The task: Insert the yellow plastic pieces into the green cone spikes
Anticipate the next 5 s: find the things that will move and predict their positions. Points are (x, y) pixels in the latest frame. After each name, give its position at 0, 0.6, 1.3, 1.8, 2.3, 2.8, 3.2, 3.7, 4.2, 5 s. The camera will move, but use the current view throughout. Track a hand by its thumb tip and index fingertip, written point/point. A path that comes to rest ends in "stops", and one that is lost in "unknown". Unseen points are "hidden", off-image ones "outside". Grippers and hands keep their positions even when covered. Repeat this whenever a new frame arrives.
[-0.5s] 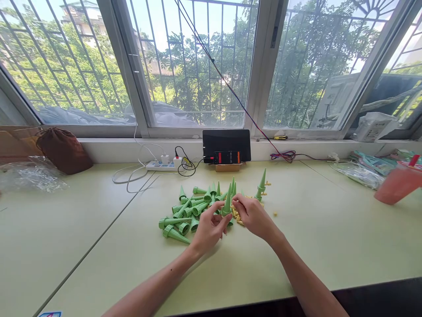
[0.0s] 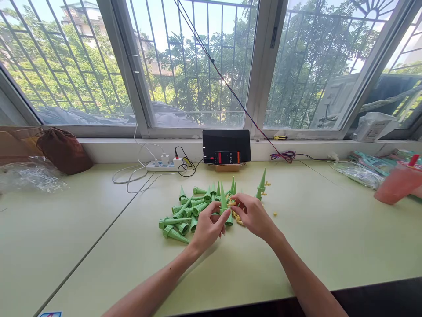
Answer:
right hand: (234, 205)/(230, 204) (237, 209)/(238, 216) (234, 207)/(230, 210) (233, 207)/(227, 206) (233, 207)/(227, 207) (233, 206)/(229, 209) (234, 205)/(234, 214) (236, 204)/(242, 215) (235, 201)/(238, 212) (237, 199)/(235, 207)

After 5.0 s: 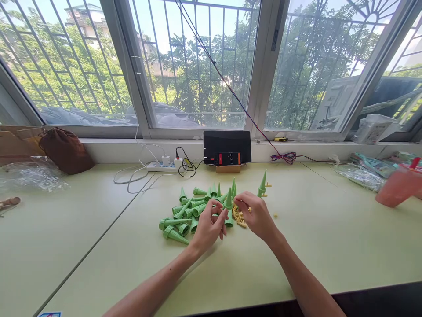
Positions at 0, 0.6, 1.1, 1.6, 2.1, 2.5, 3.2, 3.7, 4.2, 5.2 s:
green cone spike: (228, 202) (226, 212) stops
left hand: (228, 209)/(223, 211) (226, 205)/(229, 226) (228, 205)/(234, 225) (228, 207)/(232, 221) (236, 220)/(232, 223) (231, 211)/(227, 220) (228, 210)/(223, 222) (230, 210)/(224, 221) (231, 213)/(224, 223) (235, 220)/(228, 225)
right hand: (238, 200)/(235, 208) (236, 205)/(229, 212) (234, 206)/(228, 209) (234, 206)/(229, 204) (236, 203)/(230, 204) (232, 207)/(227, 208) (232, 207)/(231, 211) (232, 208)/(232, 212) (234, 207)/(235, 215) (235, 206)/(244, 216)

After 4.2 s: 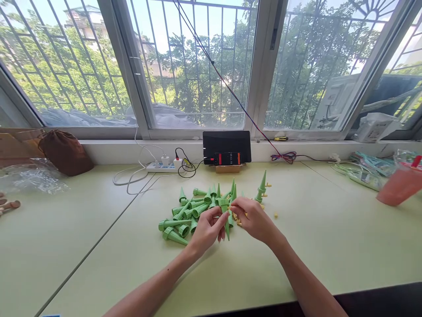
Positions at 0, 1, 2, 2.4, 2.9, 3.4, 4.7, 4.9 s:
left hand: (231, 213)/(224, 224) (235, 221)/(228, 226) (222, 204)/(225, 230) (221, 205)/(235, 228) (227, 209)/(229, 218) (230, 215)/(231, 209) (228, 210)/(229, 233) (229, 209)/(230, 232)

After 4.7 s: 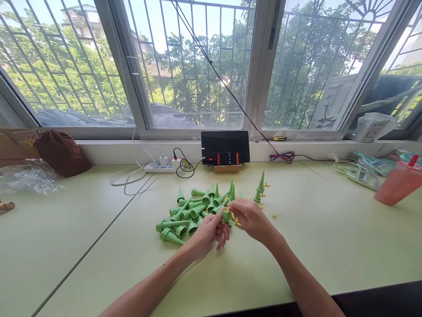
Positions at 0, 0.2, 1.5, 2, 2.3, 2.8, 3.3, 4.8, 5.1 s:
green cone spike: (224, 213) (225, 214) (226, 212) (229, 202) (222, 214) (224, 216) (225, 212) (225, 216) (228, 219)
left hand: (227, 210)/(227, 234) (227, 209)/(228, 233) (231, 220)/(226, 209) (225, 210)/(224, 210) (220, 205)/(228, 234) (223, 208)/(229, 229) (230, 216)/(223, 227) (225, 210)/(227, 230) (228, 215)/(224, 226)
right hand: (233, 207)/(235, 218) (232, 207)/(236, 219) (235, 206)/(243, 217) (238, 199)/(242, 213) (232, 207)/(234, 218) (231, 209)/(239, 220) stops

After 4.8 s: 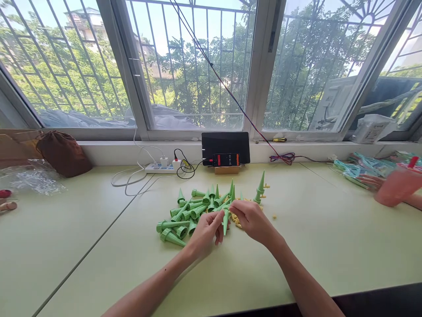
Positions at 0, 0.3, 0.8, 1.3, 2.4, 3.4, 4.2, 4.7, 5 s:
green cone spike: (226, 217) (228, 219) (227, 218) (223, 213) (228, 203) (223, 214) (225, 211) stops
left hand: (226, 210)/(227, 230) (229, 216)/(225, 226) (232, 224)/(223, 220) (231, 222)/(224, 218) (224, 209)/(223, 220) (219, 207)/(230, 226) (229, 217)/(230, 219) (229, 218)/(234, 210) (228, 217)/(233, 209)

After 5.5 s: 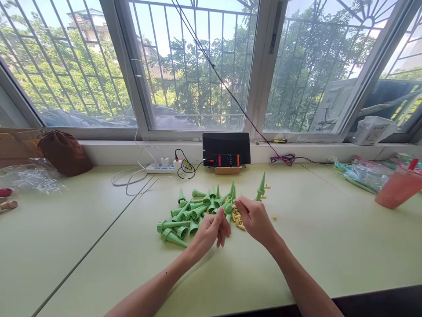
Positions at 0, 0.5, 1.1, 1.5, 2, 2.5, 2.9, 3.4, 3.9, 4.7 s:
green cone spike: (228, 208) (227, 214) stops
small yellow plastic piece: (233, 203) (230, 207) stops
left hand: (224, 209)/(228, 235) (226, 209)/(233, 233) (233, 220)/(235, 219) (234, 225)/(231, 220) (226, 219)/(232, 214) (221, 208)/(232, 236) (220, 207)/(233, 233) (229, 216)/(229, 232) (232, 221)/(234, 220) (229, 221)/(234, 216)
right hand: (237, 201)/(244, 215) (233, 207)/(240, 219) (234, 207)/(242, 218) (234, 208)/(243, 218) (233, 209)/(242, 220) (233, 206)/(241, 218) (232, 208)/(239, 221) (233, 210)/(241, 221) stops

